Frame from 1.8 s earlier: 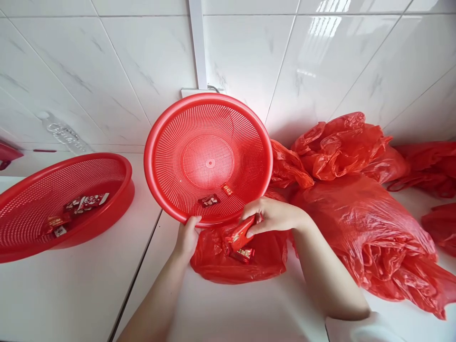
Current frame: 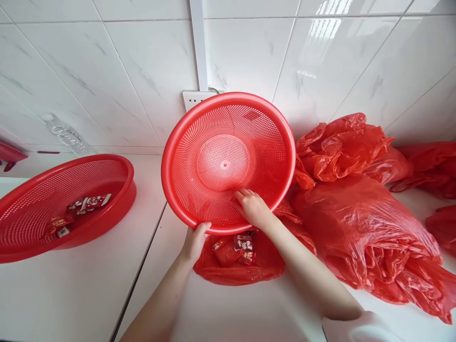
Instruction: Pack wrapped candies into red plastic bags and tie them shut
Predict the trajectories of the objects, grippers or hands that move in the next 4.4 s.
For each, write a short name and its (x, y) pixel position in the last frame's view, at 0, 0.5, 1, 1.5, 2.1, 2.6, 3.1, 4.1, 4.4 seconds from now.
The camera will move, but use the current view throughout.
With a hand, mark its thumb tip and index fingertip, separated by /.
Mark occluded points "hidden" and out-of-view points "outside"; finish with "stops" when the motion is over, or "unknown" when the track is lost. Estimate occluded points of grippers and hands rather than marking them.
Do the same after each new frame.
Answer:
red plastic colander basket: (227, 163) (222, 161) (215, 160) (198, 160) (207, 125) (199, 149) (215, 134) outside (6, 315)
red plastic colander basket: (64, 207) (64, 207) (64, 207) (64, 207) (64, 207) (41, 213) (78, 196) (200, 175) (200, 175)
red and white patterned candy packet: (97, 201) (97, 201) (97, 201) (97, 201) (97, 201) (88, 207) (113, 189) (209, 176) (209, 176)
red and gold candy packet: (58, 223) (58, 223) (58, 223) (58, 223) (58, 223) (45, 229) (83, 210) (185, 177) (185, 177)
small red candy with white label: (63, 232) (63, 232) (63, 232) (63, 232) (63, 232) (50, 239) (88, 219) (180, 184) (180, 184)
dark maroon candy packet: (76, 206) (76, 206) (76, 206) (76, 206) (76, 206) (64, 212) (97, 193) (196, 171) (196, 171)
left hand: (211, 221)/(213, 210) (207, 219)/(209, 208) (204, 217)/(205, 205) (194, 212)/(199, 211) (146, 205)/(138, 191) (124, 212)/(100, 213) (146, 205)/(117, 210) (211, 220)/(203, 197) (208, 220)/(202, 196)
right hand: (236, 203)/(234, 201) (238, 188)/(234, 192) (236, 198)/(234, 190) (254, 206)/(241, 191) (256, 189)/(261, 179) (249, 194)/(252, 183) (258, 186)/(264, 176) (138, 316)/(144, 273) (103, 301)/(111, 262)

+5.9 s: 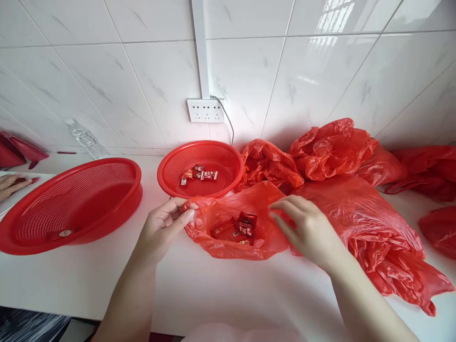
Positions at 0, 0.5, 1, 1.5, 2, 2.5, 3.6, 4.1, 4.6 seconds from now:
red plastic bag: (239, 225) (239, 222) (229, 232) (234, 230) (233, 222) (234, 209) (230, 216) (235, 227) (242, 215)
left hand: (191, 211)/(193, 209) (188, 181)/(190, 170) (241, 179)/(241, 192) (233, 183)/(244, 192) (235, 197)/(246, 200) (214, 174)/(228, 175) (220, 199)/(241, 194) (229, 196)/(232, 196) (230, 197)/(233, 195)
right hand: (275, 216)/(272, 209) (298, 178)/(297, 172) (245, 185)/(231, 178) (251, 198)/(250, 195) (246, 223)/(238, 194) (265, 179)/(263, 183) (248, 186)/(243, 189) (239, 195)/(241, 193) (264, 181)/(261, 186)

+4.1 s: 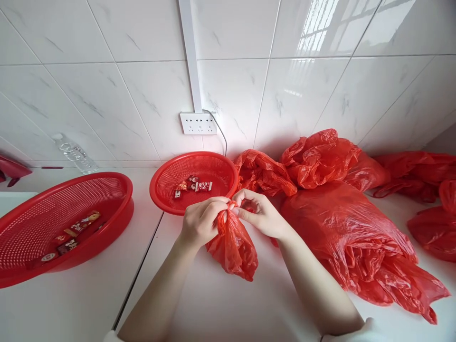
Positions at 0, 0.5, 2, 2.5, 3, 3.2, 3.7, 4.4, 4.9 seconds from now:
red plastic bag: (232, 243) (238, 230) outside outside stops
red plastic bag: (286, 232) (286, 232) (286, 232) (286, 232) (286, 232) (286, 232) (244, 202) outside (250, 286)
left hand: (224, 210)/(228, 210) (226, 211)/(229, 210) (197, 220)/(195, 222) (176, 222)/(177, 219) (207, 237)/(208, 236) (208, 244)/(212, 241) (204, 239)/(207, 239) (251, 263)/(245, 232) (213, 247)/(218, 248)
right hand: (235, 210)/(237, 207) (259, 194)/(257, 199) outside unknown

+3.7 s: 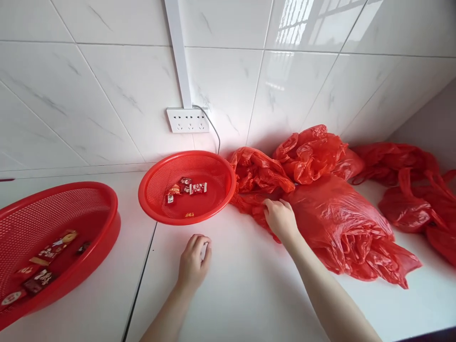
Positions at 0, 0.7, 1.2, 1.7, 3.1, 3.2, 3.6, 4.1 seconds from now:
red plastic bag: (256, 209) outside (277, 281) (260, 262) (269, 279) (272, 268) (276, 244) (257, 264)
left hand: (209, 248)/(213, 247) (270, 272)/(257, 239) (225, 258)/(228, 256) (203, 251)/(212, 251) (259, 291)/(253, 312) (256, 295)/(257, 301) (242, 268)/(250, 247) (203, 260)/(201, 255)
right hand: (270, 208)/(263, 204) (261, 261)/(260, 265) (318, 213)/(306, 202) (271, 243)/(270, 257) (280, 260)/(294, 292) (284, 243)/(291, 282) (310, 223)/(286, 232) (272, 241)/(265, 227)

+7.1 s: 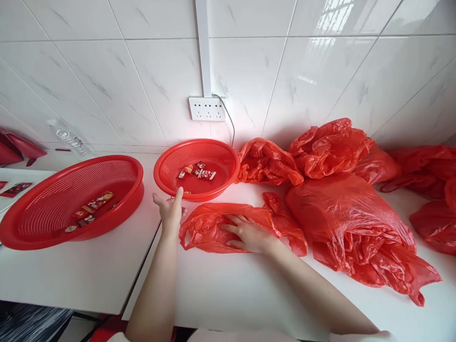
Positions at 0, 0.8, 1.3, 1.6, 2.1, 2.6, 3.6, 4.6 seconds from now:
red plastic colander basket: (197, 170) (207, 147) (224, 151) (207, 147) (210, 149) (223, 153) (212, 150) (210, 149)
red and white patterned candy packet: (207, 175) (220, 185) (233, 190) (236, 186) (236, 219) (236, 225) stops
red and gold candy packet: (188, 169) (192, 179) (217, 197) (211, 198) (217, 196) (223, 196) (231, 216) hidden
small orange and red candy: hidden hidden hidden hidden hidden hidden (212, 193) (233, 195)
small red candy with white label: (182, 175) (196, 184) (205, 190) (201, 188) (201, 189) (209, 192) (204, 190) (205, 190)
dark maroon candy packet: (199, 167) (214, 173) (223, 180) (215, 182) (216, 183) (228, 187) (220, 186) (219, 183)
left hand: (184, 191)/(166, 191) (195, 204)/(202, 193) (205, 209)/(208, 196) (198, 204)/(203, 198) (199, 205)/(204, 198) (207, 208)/(212, 197) (201, 205)/(207, 196) (200, 203)/(202, 193)
right hand: (227, 245)/(220, 227) (231, 205)/(225, 201) (233, 198)/(232, 184) (242, 197)/(241, 168) (242, 235)/(234, 224) (219, 220)/(216, 198) (229, 205)/(227, 205) (237, 193)/(229, 186)

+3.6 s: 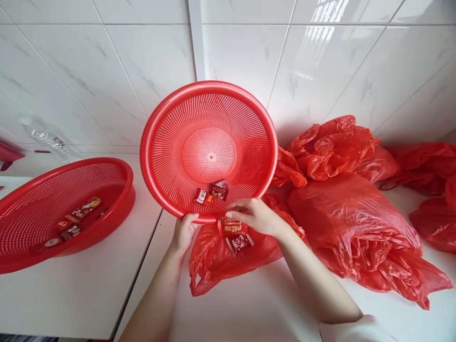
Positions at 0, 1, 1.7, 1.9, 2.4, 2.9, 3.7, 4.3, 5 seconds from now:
red plastic colander basket: (61, 214) (61, 214) (61, 214) (61, 214) (61, 214) (61, 214) (61, 214) (61, 214) (145, 188)
red plastic colander basket: (209, 153) (207, 152) (235, 161) (215, 155) (211, 153) (216, 157) (202, 156) (236, 123) (93, 157)
small orange and red candy: (209, 199) (234, 202) hidden hidden hidden hidden (231, 229) stops
small red candy with white label: (201, 196) (202, 196) (220, 203) (225, 206) (224, 244) stops
dark maroon candy packet: (219, 190) (217, 188) (231, 195) (222, 189) (221, 189) (234, 213) (244, 240) stops
left hand: (199, 212)/(204, 202) (197, 211)/(199, 199) (212, 219)/(216, 208) (204, 214)/(206, 200) (200, 212)/(203, 200) (203, 213)/(207, 204) (195, 209)/(200, 201) (134, 210)/(96, 203) unknown
right hand: (230, 213)/(227, 213) (238, 200)/(229, 192) (217, 228)/(211, 207) (226, 209)/(219, 201) (234, 202)/(226, 199) (232, 219)/(224, 211) (242, 213)/(235, 201) (267, 186)/(278, 175) (231, 220)/(240, 198)

